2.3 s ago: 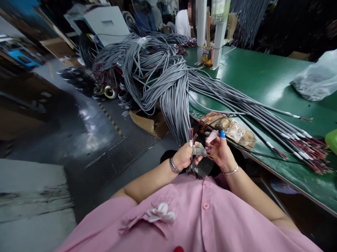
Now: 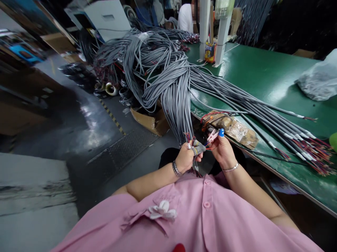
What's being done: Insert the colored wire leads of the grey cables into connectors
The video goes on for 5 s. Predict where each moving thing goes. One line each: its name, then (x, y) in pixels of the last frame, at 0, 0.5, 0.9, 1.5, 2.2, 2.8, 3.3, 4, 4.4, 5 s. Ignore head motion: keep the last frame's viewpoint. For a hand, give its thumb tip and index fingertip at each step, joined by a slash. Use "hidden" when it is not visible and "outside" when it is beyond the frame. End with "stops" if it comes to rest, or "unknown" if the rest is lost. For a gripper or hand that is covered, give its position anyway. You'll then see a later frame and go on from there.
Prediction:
right hand: (221, 131)/(214, 134) (221, 132)/(214, 135) (219, 132)/(213, 135) (222, 133)/(214, 136) (221, 133)/(214, 138) (221, 132)/(212, 134) (221, 133)/(213, 136) (222, 132)/(211, 135) (221, 131)/(212, 134) (226, 136)/(211, 139)

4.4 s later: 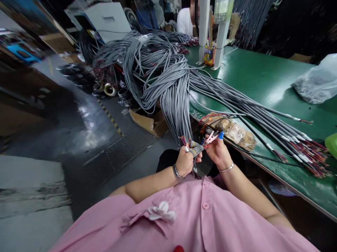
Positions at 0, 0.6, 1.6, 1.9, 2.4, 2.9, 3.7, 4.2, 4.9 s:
grey cable ends with colored leads: (193, 149) (192, 150) (196, 156) (193, 153) (190, 154) stops
left hand: (202, 147)/(200, 150) (200, 149)/(197, 152) (206, 158)/(202, 164) (201, 150)/(199, 158) (200, 154)/(199, 160) (200, 154)/(199, 162) (198, 151)/(198, 158) stops
right hand: (219, 133)/(211, 136) (224, 138)/(210, 141) (207, 152)/(205, 156) (207, 154)/(206, 153) (206, 146)/(207, 150) (199, 150)/(203, 154) (203, 150)/(205, 153) stops

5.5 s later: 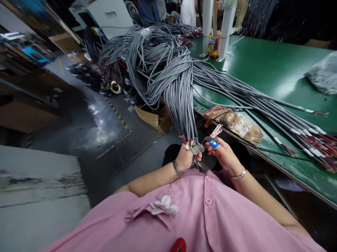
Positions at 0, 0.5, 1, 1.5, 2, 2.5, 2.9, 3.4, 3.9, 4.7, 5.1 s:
grey cable ends with colored leads: (193, 148) (197, 151) (195, 146) (197, 144) (198, 144) (196, 144) (197, 143) (196, 144) (196, 142) stops
left hand: (202, 145)/(200, 151) (208, 154)/(203, 159) (205, 145)/(205, 149) (209, 144)/(208, 149) (210, 144)/(208, 150) (206, 143)/(204, 149) (209, 141)/(207, 147) (205, 142)/(203, 147) (207, 139)/(206, 144) stops
right hand: (211, 142)/(209, 142) (205, 144)/(207, 138) (222, 130)/(213, 136) (223, 127)/(215, 132) (227, 127)/(215, 132) (224, 128)/(215, 132) (222, 128)/(215, 131) (224, 128)/(215, 131) (224, 127)/(214, 130) (224, 128)/(217, 132) (223, 127)/(217, 129)

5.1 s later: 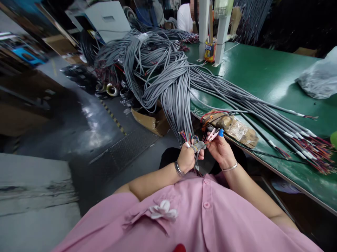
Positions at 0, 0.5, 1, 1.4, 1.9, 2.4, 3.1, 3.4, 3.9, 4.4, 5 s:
grey cable ends with colored leads: (193, 146) (191, 146) (192, 144) (192, 145) (192, 146) (192, 146) (194, 146) (192, 148) (187, 154) hidden hidden
left hand: (203, 143)/(202, 147) (199, 144)/(199, 148) (201, 141)/(200, 146) (202, 142)/(201, 146) (201, 143)/(199, 147) (203, 143)/(200, 147) (204, 142)/(201, 148) (202, 144)/(198, 150) (196, 147)/(200, 148) (196, 154)/(199, 150) (198, 164)/(203, 156)
right hand: (219, 131)/(213, 132) (221, 132)/(214, 135) (219, 131)/(213, 135) (217, 133)/(214, 133) (223, 131)/(213, 135) (223, 131)/(213, 135) (221, 132)/(214, 134) (226, 135)/(215, 138) (222, 143)/(216, 143) (203, 162)/(201, 155) (194, 167)/(193, 163)

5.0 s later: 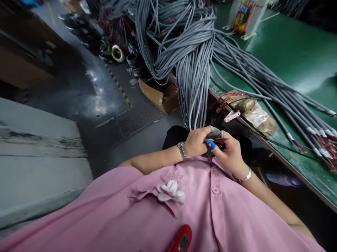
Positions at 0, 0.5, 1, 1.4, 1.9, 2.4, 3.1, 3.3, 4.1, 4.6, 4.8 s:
grey cable ends with colored leads: (213, 139) (222, 137) (220, 141) (211, 140) (216, 137) (214, 137) (206, 126) (206, 125) (206, 129) stops
left hand: (211, 142)/(217, 135) (216, 144)/(217, 143) (220, 143)/(216, 145) (206, 121)/(205, 125) (221, 142)/(218, 144) (218, 144)/(214, 143) (214, 124)/(210, 129) (213, 123)/(209, 128) (215, 129)/(211, 136) stops
right hand: (210, 144)/(209, 140) (223, 139)/(222, 137) (228, 143)/(226, 140) (226, 142)/(226, 137) (224, 140)/(223, 140) (220, 132)/(222, 135) (223, 130)/(224, 135) (225, 129)/(224, 135) (220, 127)/(220, 131) stops

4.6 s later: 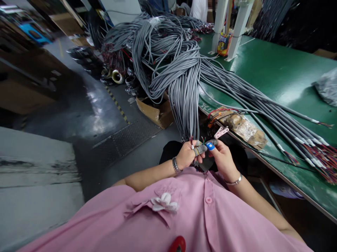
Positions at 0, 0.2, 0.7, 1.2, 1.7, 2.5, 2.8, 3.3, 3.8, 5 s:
grey cable ends with colored leads: (197, 147) (197, 147) (199, 149) (199, 149) (199, 148) (201, 147) (204, 146) (205, 146) (201, 146) (200, 145)
left hand: (207, 147)/(203, 154) (206, 146)/(203, 153) (209, 151)/(204, 159) (205, 147)/(204, 154) (206, 145)/(203, 151) (209, 146)/(206, 150) (213, 147)/(210, 151) (214, 147)/(210, 152) (210, 144)/(207, 150) (208, 143)/(206, 148)
right hand: (208, 145)/(208, 147) (210, 145)/(210, 148) (209, 146)/(211, 141) (210, 145)/(214, 143) (211, 145)/(215, 143) (228, 129)/(217, 133) (228, 129)/(222, 134) (233, 128)/(220, 134) (228, 130)/(221, 134) (229, 128)/(220, 132)

